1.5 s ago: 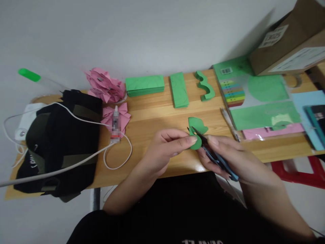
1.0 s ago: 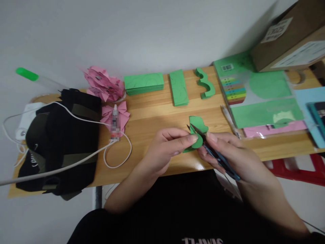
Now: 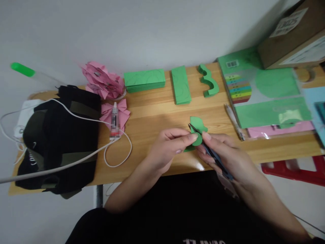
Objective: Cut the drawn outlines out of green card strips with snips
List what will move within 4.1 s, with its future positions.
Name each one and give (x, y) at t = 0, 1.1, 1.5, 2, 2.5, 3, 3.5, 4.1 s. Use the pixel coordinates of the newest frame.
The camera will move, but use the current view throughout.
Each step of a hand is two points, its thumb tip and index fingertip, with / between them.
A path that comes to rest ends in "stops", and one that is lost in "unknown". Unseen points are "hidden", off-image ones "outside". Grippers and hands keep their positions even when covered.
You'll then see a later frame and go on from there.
blue-handled thread snips: (212, 152) (198, 138) (199, 142) (202, 138) (209, 145) (223, 143) (233, 144) (242, 152)
wavy green card cutout: (198, 127) (185, 138) stops
small green card offcut: hidden (182, 128) (183, 130) (174, 132) (175, 134) (196, 149) (200, 151) (203, 154)
left hand: (206, 133)/(189, 150) (188, 124)/(180, 135) (188, 126)/(180, 137) (180, 131)/(175, 138) (180, 133)/(175, 139) (196, 154)/(203, 154) (199, 157)/(212, 150) (205, 161)/(223, 154)
right hand: (199, 131)/(206, 155) (183, 121)/(192, 140) (184, 124)/(194, 142) (192, 137)/(195, 138) (192, 155)/(191, 138) (212, 144)/(196, 142) (214, 146)/(203, 142) (211, 156)/(205, 147)

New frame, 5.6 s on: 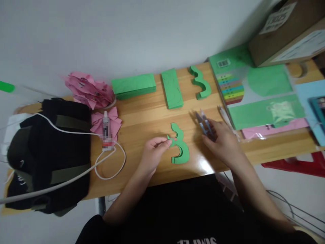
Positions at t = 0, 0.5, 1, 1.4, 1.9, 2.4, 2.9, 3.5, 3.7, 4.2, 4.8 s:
blue-handled thread snips: (206, 126) (197, 118) stops
wavy green card cutout: (180, 143) (180, 143) (180, 143) (180, 142) (177, 143) (178, 143) (183, 150) (183, 150) (184, 150) (184, 155) (189, 162)
small green card offcut: (169, 138) (162, 139) (160, 138) (159, 136) (158, 138) stops
left hand: (174, 140)/(173, 145) (162, 140)/(163, 144) (160, 141)/(162, 142) (162, 143)/(165, 140) (171, 134)/(172, 124) (173, 134)/(173, 128) (165, 149)/(166, 148) (166, 153)/(169, 152) (165, 152)/(168, 152) (168, 155)/(167, 165) (175, 164)/(174, 175)

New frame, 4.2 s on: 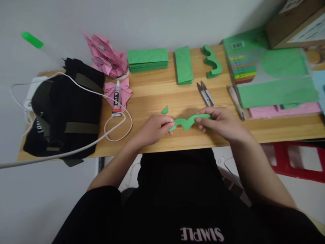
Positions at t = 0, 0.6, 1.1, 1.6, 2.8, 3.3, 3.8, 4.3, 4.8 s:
wavy green card cutout: (189, 123) (195, 122) (200, 124) (185, 121) (167, 115) (159, 102) (169, 113) (192, 115) (217, 72)
left hand: (173, 124)/(171, 134) (180, 125)/(179, 136) (182, 128)/(187, 118) (169, 126)/(171, 120) (161, 123)/(160, 114) (149, 110)/(148, 103) (158, 119)/(161, 112) (179, 113)/(189, 114) (191, 50)/(192, 53)
right hand: (194, 119)/(194, 122) (198, 117)/(204, 120) (203, 118)/(210, 121) (212, 106)/(209, 113) unknown

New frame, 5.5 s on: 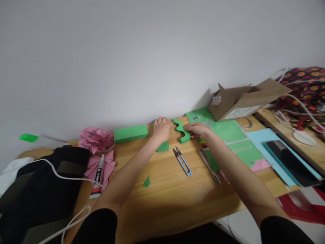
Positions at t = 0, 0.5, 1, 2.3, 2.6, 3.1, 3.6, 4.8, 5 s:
left hand: (169, 127)/(173, 125) (173, 126)/(175, 125) (177, 129)/(175, 125) (185, 142)/(179, 138) (180, 123)/(177, 120) unknown

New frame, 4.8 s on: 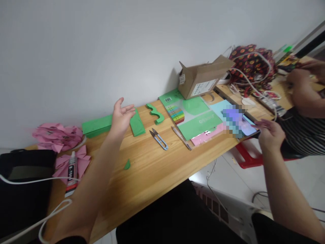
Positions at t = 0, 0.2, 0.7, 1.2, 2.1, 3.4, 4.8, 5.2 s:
small green card offcut: (127, 165) (127, 165) (127, 165) (127, 165) (127, 165) (127, 165) (132, 166) (143, 175)
bunch of small green card offcuts: hidden hidden hidden hidden hidden (194, 157) (145, 174) (144, 176)
right hand: (253, 120)/(257, 118) (250, 124)/(253, 121) (248, 125)/(253, 120) (237, 119)/(240, 114) (229, 137)/(226, 135) (190, 151)/(186, 152) (139, 180)/(148, 177) (139, 180)/(144, 181)

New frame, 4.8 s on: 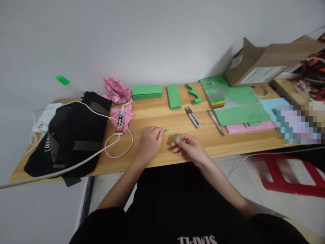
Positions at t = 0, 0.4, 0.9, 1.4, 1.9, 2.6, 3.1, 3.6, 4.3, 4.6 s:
small green card offcut: (166, 131) (178, 137) (176, 135) (179, 135) (179, 136) (180, 139) (178, 139) (181, 140) (178, 138) (183, 138)
bunch of small green card offcuts: (178, 138) (180, 136) (182, 138) stops
left hand: (161, 130)/(163, 133) (176, 139)/(178, 140) (175, 138)/(176, 136) (177, 139)/(179, 137) (177, 140)/(179, 138) (176, 138)/(179, 137) (174, 137)/(176, 137) (182, 145)/(182, 140) (177, 139)/(177, 137) (181, 143)/(181, 139)
right hand: (173, 139)/(178, 142) (177, 137)/(177, 142) (182, 137)/(180, 139) (185, 135)/(182, 137) (185, 135)/(183, 137) (185, 137)/(184, 137) (184, 138)/(184, 138) stops

